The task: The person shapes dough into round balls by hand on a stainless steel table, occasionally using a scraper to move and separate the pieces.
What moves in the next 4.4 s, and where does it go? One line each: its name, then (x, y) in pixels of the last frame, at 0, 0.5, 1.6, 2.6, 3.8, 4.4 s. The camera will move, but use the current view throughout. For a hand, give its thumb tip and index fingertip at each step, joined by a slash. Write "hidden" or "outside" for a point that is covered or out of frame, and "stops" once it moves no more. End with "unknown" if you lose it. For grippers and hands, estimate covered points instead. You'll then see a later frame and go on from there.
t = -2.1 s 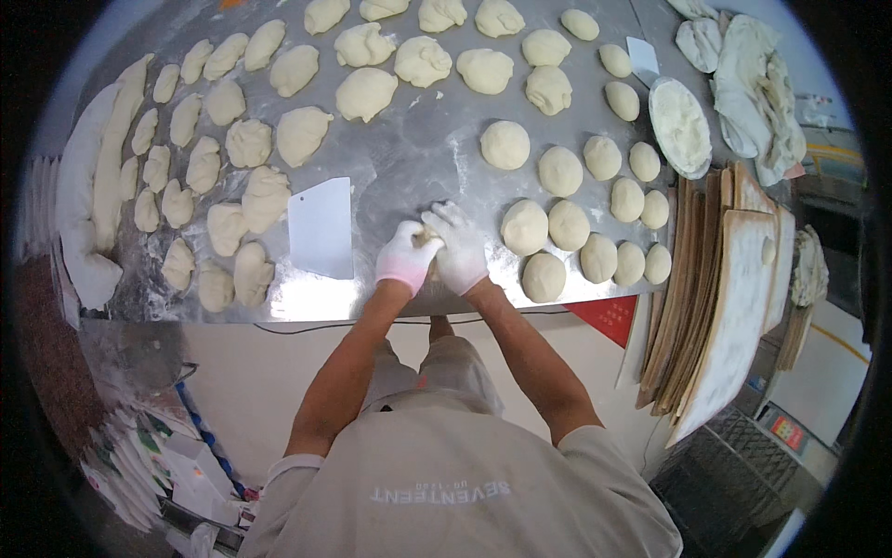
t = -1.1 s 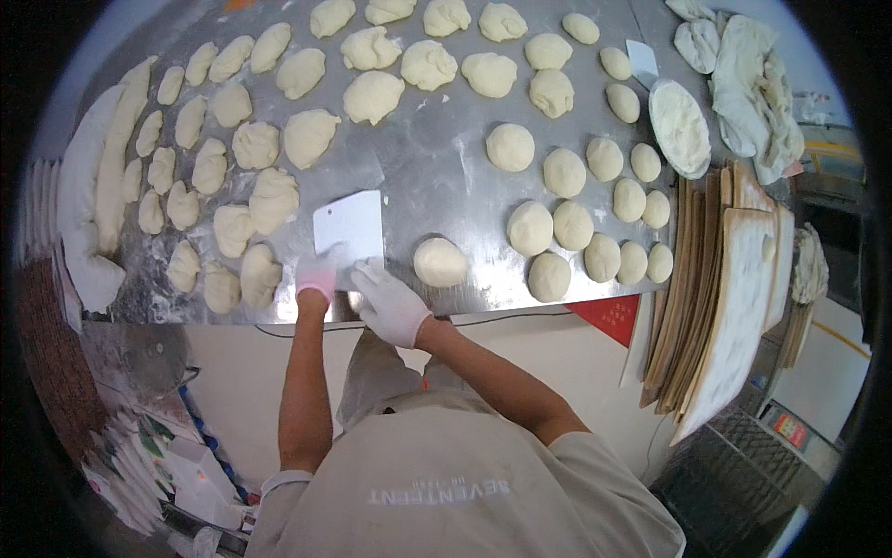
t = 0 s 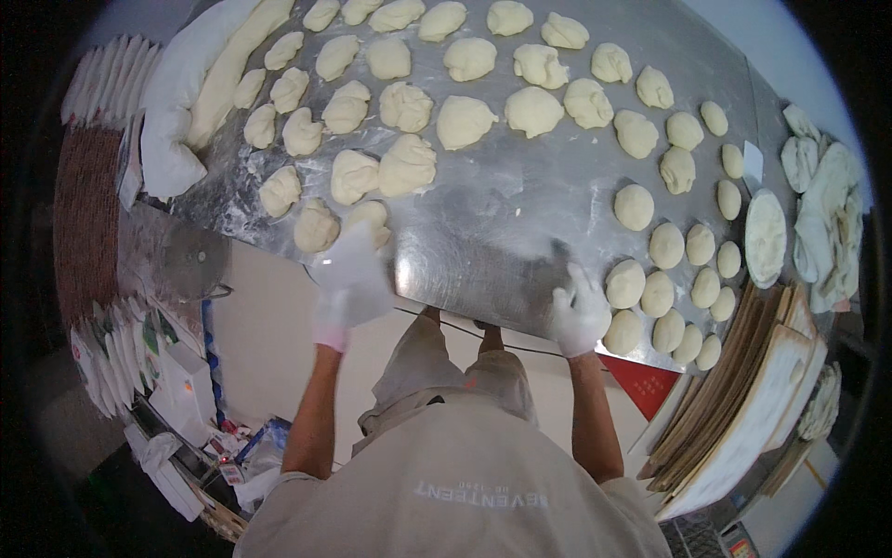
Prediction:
white dough scraper: (353, 275) (396, 261) (377, 257) stops
dough ball: (571, 307) (593, 323) stops
dough piece: (367, 223) (376, 224) (483, 247) (489, 209) (490, 242) (502, 244)
left hand: (331, 292)/(330, 284) (362, 270)/(364, 267) (458, 240)/(449, 207) (465, 226)/(468, 209) (462, 231)/(466, 216) (483, 241)/(486, 223)
right hand: (545, 295)/(553, 274) (401, 231)/(412, 196) (459, 264)/(466, 234) (464, 221)/(482, 194) (460, 245)/(470, 206) (486, 242)/(494, 210)

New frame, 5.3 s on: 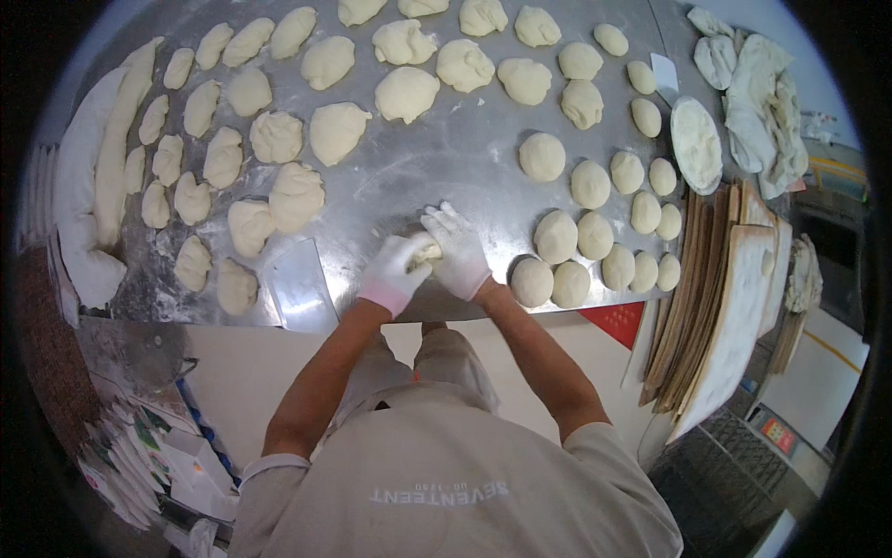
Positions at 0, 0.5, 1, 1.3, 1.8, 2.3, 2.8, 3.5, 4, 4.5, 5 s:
white dough scraper: (301, 285) (301, 285) (301, 285) (301, 285) (300, 283) (327, 285) (369, 247) (356, 254) (271, 299) (310, 290) (239, 290)
dough piece: (428, 252) (430, 245) (458, 250) (472, 254) (417, 236) (418, 236) (437, 235) (433, 245) (518, 195) stops
dough piece: (236, 286) (236, 286) (236, 286) (236, 286) (236, 286) (236, 286) (236, 286) (236, 286) (236, 286) (300, 249) (458, 166)
left hand: (401, 250)/(400, 234) (398, 239)/(402, 229) (435, 251)/(430, 233) (439, 248)/(441, 239) (289, 291)/(259, 278) (313, 290)/(310, 283) (340, 240)/(347, 230) (341, 258)/(352, 246) (244, 320)/(245, 311) (271, 302)/(271, 301) (208, 292)/(194, 285)
right hand: (405, 251)/(401, 216) (416, 244)/(412, 215) (439, 251)/(428, 224) (448, 244)/(441, 215) (360, 310)/(351, 287) (383, 262)/(380, 230) (436, 225)/(445, 197) (444, 246)/(458, 219) (501, 207)/(518, 185) (296, 274)/(299, 229) (445, 163)/(448, 148)

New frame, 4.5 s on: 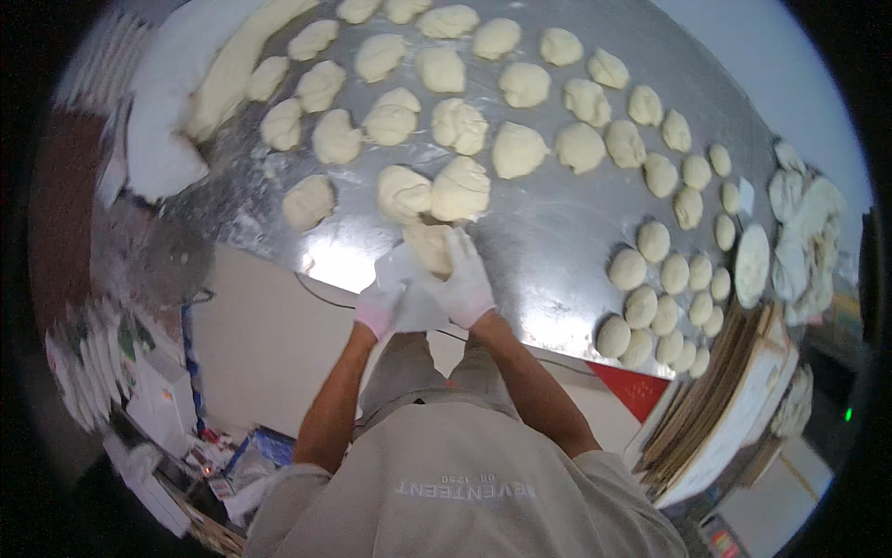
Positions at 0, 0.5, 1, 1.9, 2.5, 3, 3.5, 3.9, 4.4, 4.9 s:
white dough scraper: (411, 286) (343, 260) stops
dough piece: (431, 247) (602, 232) (498, 278) (505, 262) (509, 276) (511, 272) (529, 292) (528, 296) (531, 297) (545, 309)
left hand: (375, 284)/(370, 283) (314, 249)/(296, 235) (467, 264)/(457, 234) (484, 266)/(491, 245) (480, 265)/(481, 245) (489, 266)/(491, 252) (506, 289)/(507, 279) (508, 293)/(509, 275) (513, 286)/(512, 277) (532, 308)/(527, 294)
right hand: (421, 268)/(440, 228) (587, 225)/(589, 213) (487, 289)/(494, 263) (486, 262)/(500, 226) (479, 275)/(488, 231) (495, 267)/(511, 233) (503, 287)/(511, 251) (507, 296)/(515, 261) (515, 292)/(524, 262) (522, 305)/(526, 280)

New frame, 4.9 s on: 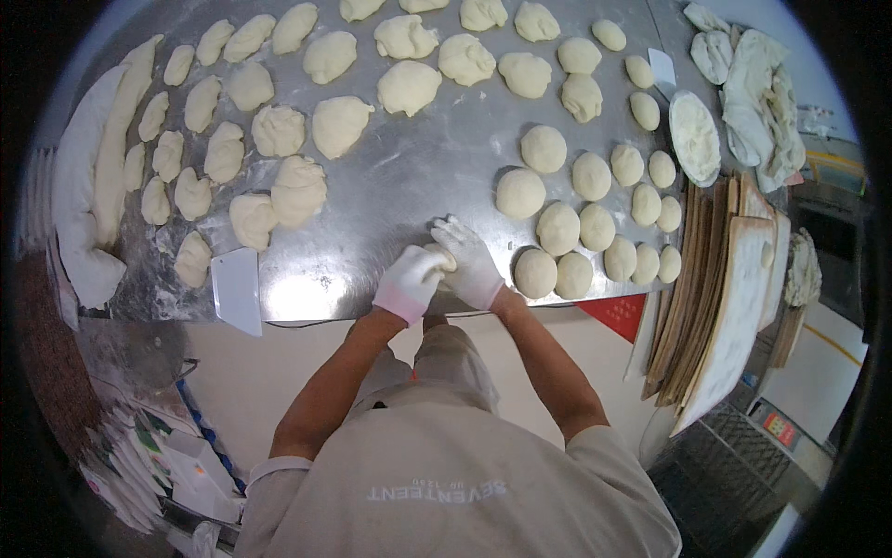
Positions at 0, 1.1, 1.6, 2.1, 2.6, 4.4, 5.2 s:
white dough scraper: (236, 289) (236, 289) (236, 289) (236, 289) (235, 289) (241, 253) (303, 293)
dough piece: (440, 261) (453, 276) (407, 246) (407, 246) (407, 243) (480, 254) (480, 254)
dough piece: (252, 220) (252, 220) (252, 220) (252, 220) (252, 220) (252, 220) (331, 264)
left hand: (421, 266)/(415, 252) (441, 280)/(442, 272) (349, 283)/(344, 259) (331, 283)/(325, 263) (220, 299)/(190, 292) (220, 272)/(222, 263) (271, 307)/(274, 298)
right hand: (412, 266)/(406, 238) (441, 275)/(434, 246) (494, 257)/(497, 246) (472, 237)/(476, 239) (414, 221)/(411, 204) (520, 213)/(511, 216) (319, 271)/(323, 239)

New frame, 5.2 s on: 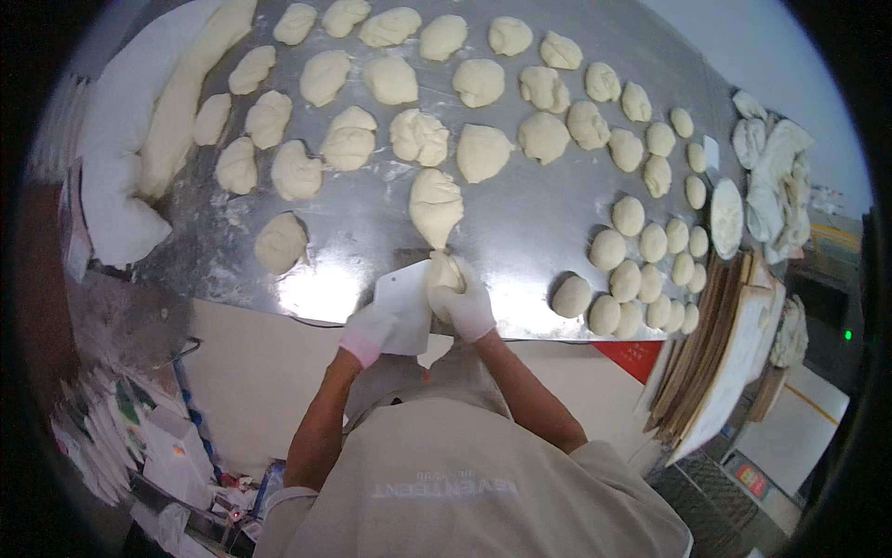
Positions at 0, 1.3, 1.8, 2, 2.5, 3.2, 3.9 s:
white dough scraper: (404, 307) (374, 269) (364, 268) (365, 265) stops
dough piece: (445, 285) (532, 245) (532, 245) (532, 245) (543, 257) (483, 279) (469, 262)
left hand: (370, 315)/(369, 306) (329, 259)/(321, 278) (324, 266)/(308, 285) (328, 263)/(309, 278) (320, 268)/(305, 250) (460, 278)/(463, 264) (447, 269)/(453, 244)
right hand: (422, 288)/(429, 258) (692, 214)/(702, 212) (696, 215)/(702, 215) (651, 227)/(663, 219) (526, 241)/(533, 224) (468, 274)/(485, 246) (457, 266)/(468, 232)

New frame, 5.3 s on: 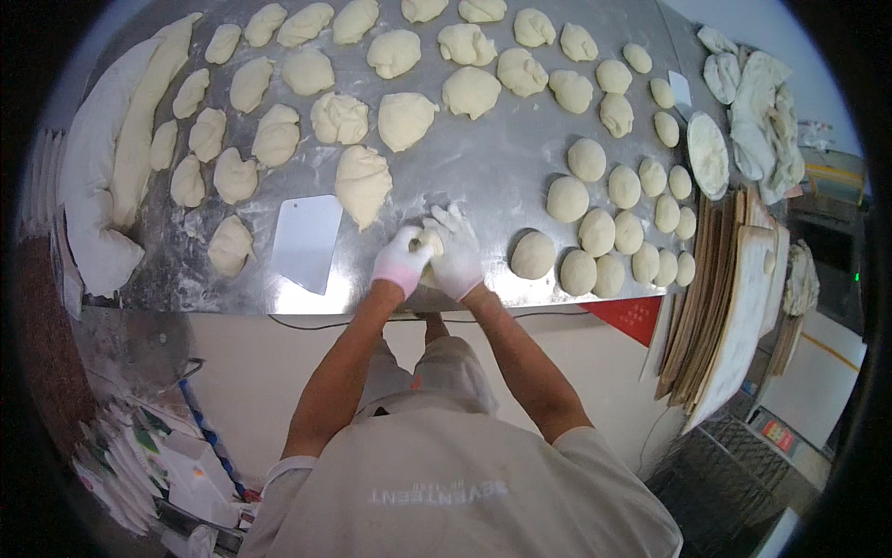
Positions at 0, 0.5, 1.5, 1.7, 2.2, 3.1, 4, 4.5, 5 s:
white dough scraper: (305, 243) (305, 243) (305, 243) (305, 243) (305, 243) (302, 246) (405, 262) (385, 252) (393, 228)
dough piece: (429, 248) (449, 257) (431, 255) (431, 254) (445, 254) (454, 252) (431, 267) (507, 208) (541, 140)
large folded dough piece: (362, 184) (362, 184) (362, 184) (362, 184) (362, 184) (362, 184) (362, 184) (362, 184) (410, 176)
left hand: (409, 255)/(405, 239) (419, 259)/(417, 243) (401, 253)/(404, 244) (404, 248)/(403, 237) (420, 255)/(417, 241) (314, 249)/(288, 234) (363, 274)/(356, 264) (337, 256)/(333, 242) (330, 218)/(334, 213)
right hand: (409, 255)/(409, 218) (426, 252)/(423, 221) (408, 250)/(403, 220) (411, 248)/(407, 216) (420, 259)/(416, 228) (425, 282)/(417, 268) (424, 272)/(435, 236) (487, 188)/(491, 173) (398, 188)/(416, 157)

